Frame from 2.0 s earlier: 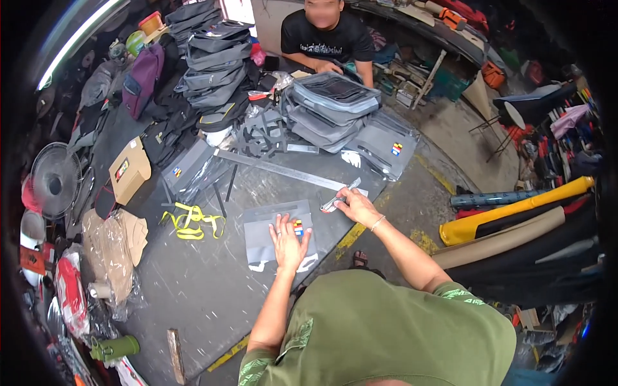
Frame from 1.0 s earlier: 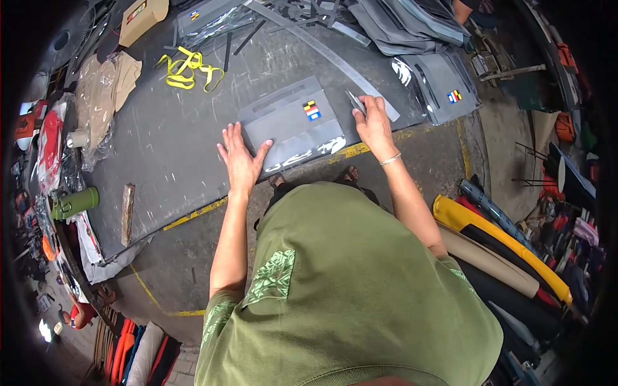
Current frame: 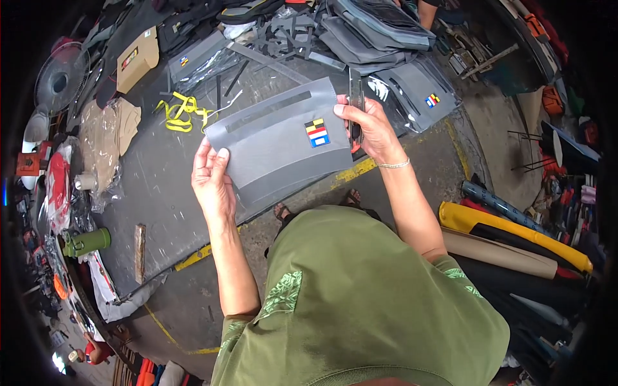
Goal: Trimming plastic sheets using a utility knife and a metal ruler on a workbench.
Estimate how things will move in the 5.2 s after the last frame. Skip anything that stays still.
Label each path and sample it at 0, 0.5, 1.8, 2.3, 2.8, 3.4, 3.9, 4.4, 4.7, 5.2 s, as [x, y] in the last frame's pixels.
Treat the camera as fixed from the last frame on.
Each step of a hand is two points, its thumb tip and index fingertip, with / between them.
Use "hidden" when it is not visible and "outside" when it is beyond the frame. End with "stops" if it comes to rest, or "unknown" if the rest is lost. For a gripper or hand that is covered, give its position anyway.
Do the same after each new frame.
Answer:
utility knife: [355, 99] [357, 122] [351, 141] [355, 140] [358, 132] stops
left hand: [227, 152]/[213, 136] [268, 137]/[242, 126] unknown
right hand: [339, 109]/[336, 105] [358, 129]/[357, 117] [359, 143]/[355, 132] [362, 143]/[359, 128] [362, 133]/[361, 121] stops

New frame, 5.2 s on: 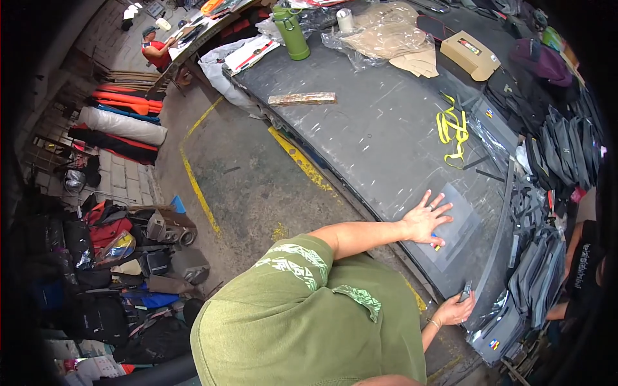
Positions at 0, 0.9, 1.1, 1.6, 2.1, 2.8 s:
right hand: [468, 293]/[475, 292] [466, 294]/[474, 292] [465, 294]/[474, 291] [466, 293]/[474, 292] [455, 296]/[466, 291] [453, 293]/[465, 289]

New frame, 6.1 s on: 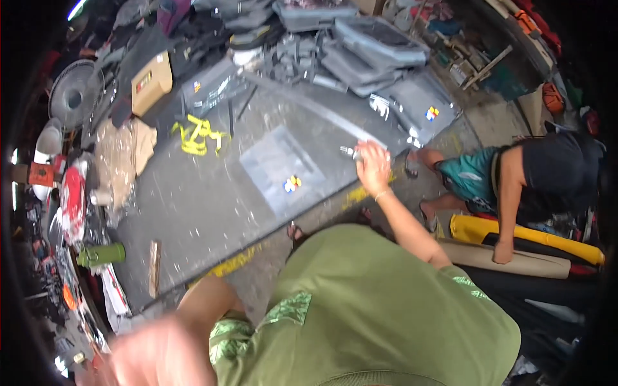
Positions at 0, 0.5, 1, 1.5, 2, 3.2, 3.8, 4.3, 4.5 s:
gray plastic-covered panel with colorful logo: [283, 169] [283, 169] [283, 171] [278, 178] [278, 178] [293, 176] [298, 170] stops
utility knife: [352, 152] [355, 157] [356, 157] [360, 158] [359, 156] [375, 174] [377, 168] [384, 185] [368, 208]
long metal ruler: [319, 108] [319, 108] [319, 108] [319, 108] [319, 108] [324, 126] [323, 131] [339, 128] [320, 145]
left hand: [125, 366]/[108, 356] [299, 202]/[281, 185] [283, 205]/[279, 187] [272, 204]/[252, 192] [281, 212]/[259, 196] [296, 173]/[281, 160] [296, 172]/[282, 159] [307, 170]/[283, 151] [311, 163]/[290, 143]
right hand: [362, 162]/[360, 150] [363, 161]/[361, 152] [364, 160]/[361, 151] [366, 161]/[363, 151] [368, 159]/[364, 149] [382, 180]/[379, 163] [380, 173]/[379, 165] [371, 190]/[377, 182] [360, 216]/[367, 204]

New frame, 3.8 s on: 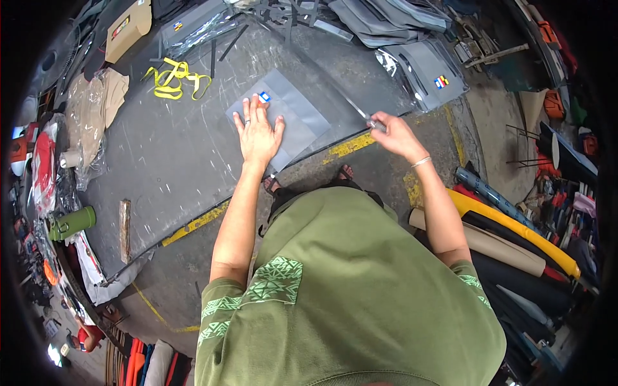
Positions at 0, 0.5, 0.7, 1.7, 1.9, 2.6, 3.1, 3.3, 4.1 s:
utility knife: [375, 124] [381, 143] [359, 166] [353, 159] [356, 164] [350, 153] [348, 137] stops
long metal ruler: [323, 74] [344, 73] [317, 89] [319, 107] [321, 110] [319, 112] [321, 113] stops
left hand: [282, 118]/[267, 103] [294, 117]/[270, 93] [300, 109]/[278, 85] [301, 107]/[278, 82] [299, 95]/[280, 77] [307, 101]/[291, 77] stops
right hand: [377, 130]/[377, 122] [367, 147]/[374, 140] [350, 174]/[358, 162] [347, 160]/[349, 149] [349, 166]/[351, 153] [345, 157]/[348, 155] [339, 143]/[337, 148] [339, 144]/[339, 149] [339, 140]/[344, 152]

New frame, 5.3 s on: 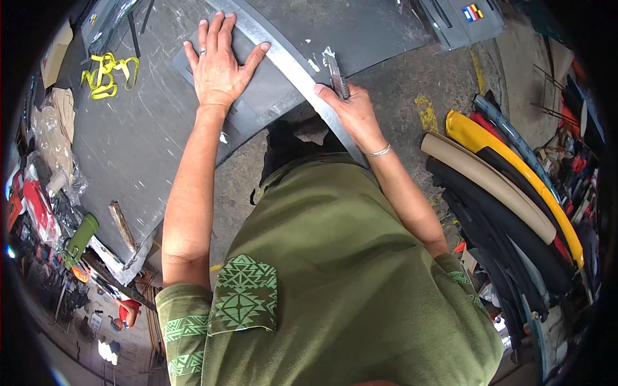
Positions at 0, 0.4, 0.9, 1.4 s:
right hand: [318, 87]/[333, 103] [319, 88]/[329, 100] [318, 90]/[329, 101] [318, 89]/[323, 96]

